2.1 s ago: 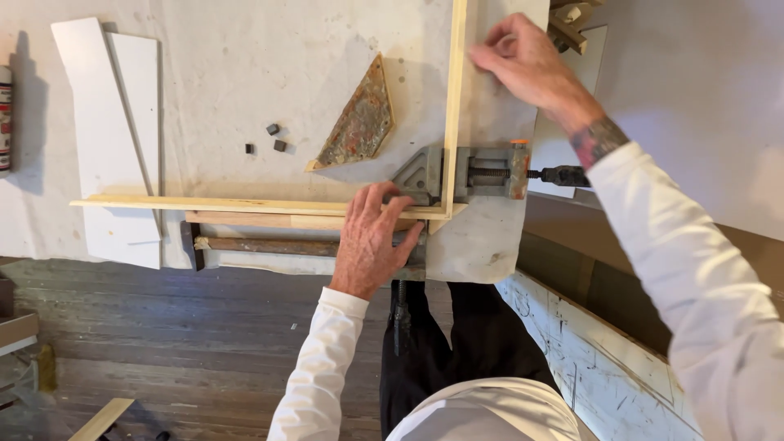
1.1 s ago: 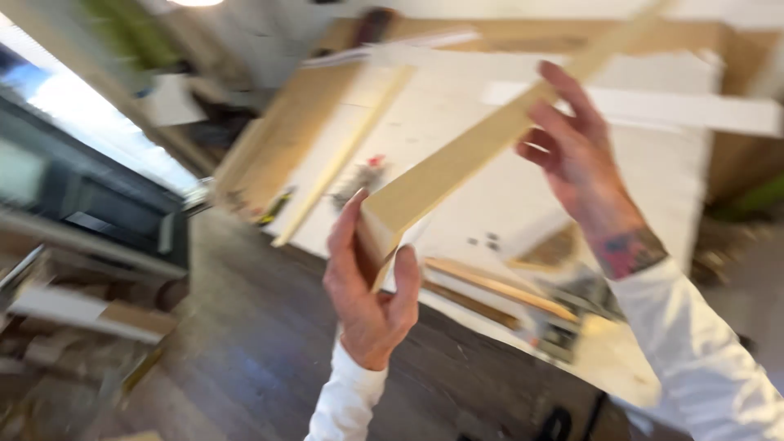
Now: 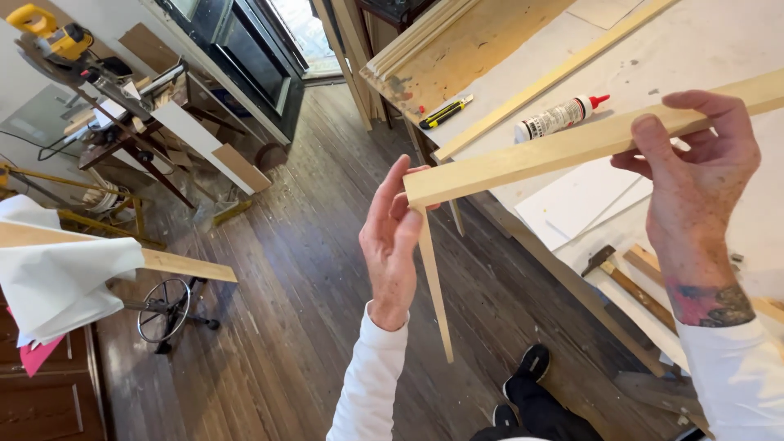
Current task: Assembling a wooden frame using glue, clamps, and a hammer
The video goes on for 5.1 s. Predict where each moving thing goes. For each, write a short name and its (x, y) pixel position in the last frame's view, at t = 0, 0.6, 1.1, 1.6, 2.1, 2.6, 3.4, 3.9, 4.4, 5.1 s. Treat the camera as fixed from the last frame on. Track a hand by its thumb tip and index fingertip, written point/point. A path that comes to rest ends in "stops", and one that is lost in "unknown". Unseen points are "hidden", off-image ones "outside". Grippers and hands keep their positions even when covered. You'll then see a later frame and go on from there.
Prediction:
L-shaped wooden frame piece: (557, 149) (577, 49) (524, 27) (549, 66) (554, 75) (558, 75) (592, 155) stops
yellow and black utility knife: (445, 113) (445, 113) (445, 113) (445, 113) (445, 113) (445, 113) (452, 113) (567, 163) (576, 254) (697, 373)
left hand: (413, 209)/(402, 161) (435, 90)/(417, 59) (412, 109)/(407, 93) (453, 177)/(446, 162) (459, 177)/(452, 163) (462, 176)/(454, 158) (448, 121)/(448, 107) (527, 99)/(525, 91) (512, 112)/(518, 93) (601, 148)/(597, 150)
right hand: (640, 119)/(665, 105) (588, 50)/(593, 45) (491, 64)/(494, 60) (495, 128)/(498, 121) (499, 126)/(501, 120) (611, 208)/(603, 220) (576, 283)/(568, 282) (551, 154)/(556, 159) (565, 239)/(571, 243) (697, 386)/(708, 369)

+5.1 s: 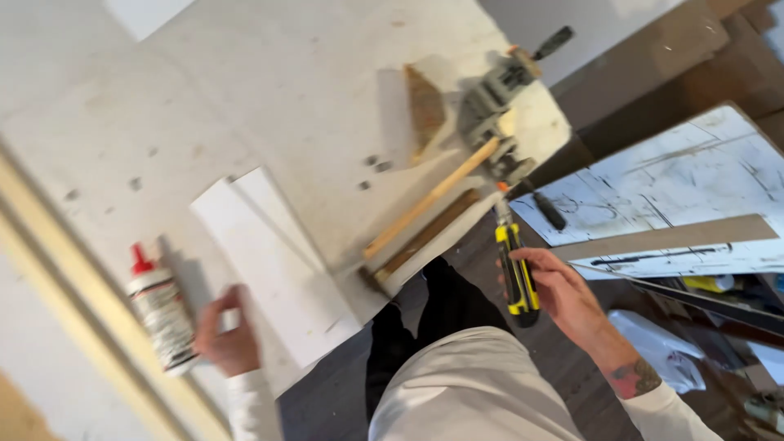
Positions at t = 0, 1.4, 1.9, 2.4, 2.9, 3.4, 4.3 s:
yellow and black utility knife: (514, 263) (545, 118) (539, 137) (542, 139) (544, 126) (545, 133) (543, 151)
left hand: (233, 289)/(236, 295) (501, 148)/(482, 133) (501, 144)/(483, 133) (500, 143)/(485, 133) (500, 147)/(481, 137) (501, 153)/(483, 135) (505, 176)/(498, 182)
right hand: (533, 275)/(513, 257) (532, 99)/(519, 87) (520, 122)/(509, 108) (526, 127)/(513, 113) (530, 111)/(518, 98) (534, 115)/(520, 105) (522, 170)/(504, 168)

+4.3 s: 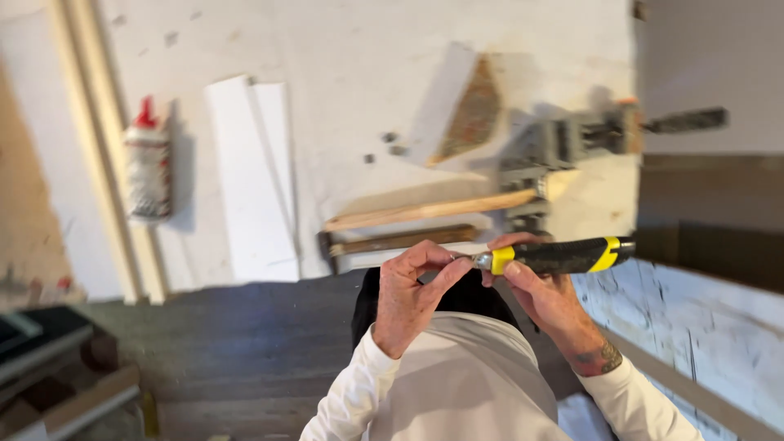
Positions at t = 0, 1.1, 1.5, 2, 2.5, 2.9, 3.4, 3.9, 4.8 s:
L-shaped wooden frame piece: (116, 147) (116, 147) (116, 147) (116, 147) (141, 120) (140, 189) (130, 380) (156, 320) (241, 228)
yellow and black utility knife: (551, 257) (81, 258) (59, 217) stops
white glue bottle with red nozzle: (147, 169) (147, 169) (147, 169) (148, 173) (152, 163) (265, 132) (253, 224) (275, 210) outside
left hand: (468, 266)/(459, 265) outside/(131, 433) (96, 398)/(112, 409) (109, 232)/(92, 215) (170, 209)/(142, 199) (164, 288)/(146, 280) outside (154, 395)/(149, 410) (214, 331)/(221, 346)
right hand: (507, 264)/(497, 246) (47, 273)/(24, 273) (28, 238)/(1, 242) (149, 167)/(107, 169) (150, 187)/(92, 126) (238, 193)/(232, 147) (232, 283)/(226, 235) (255, 259)/(241, 216) outside

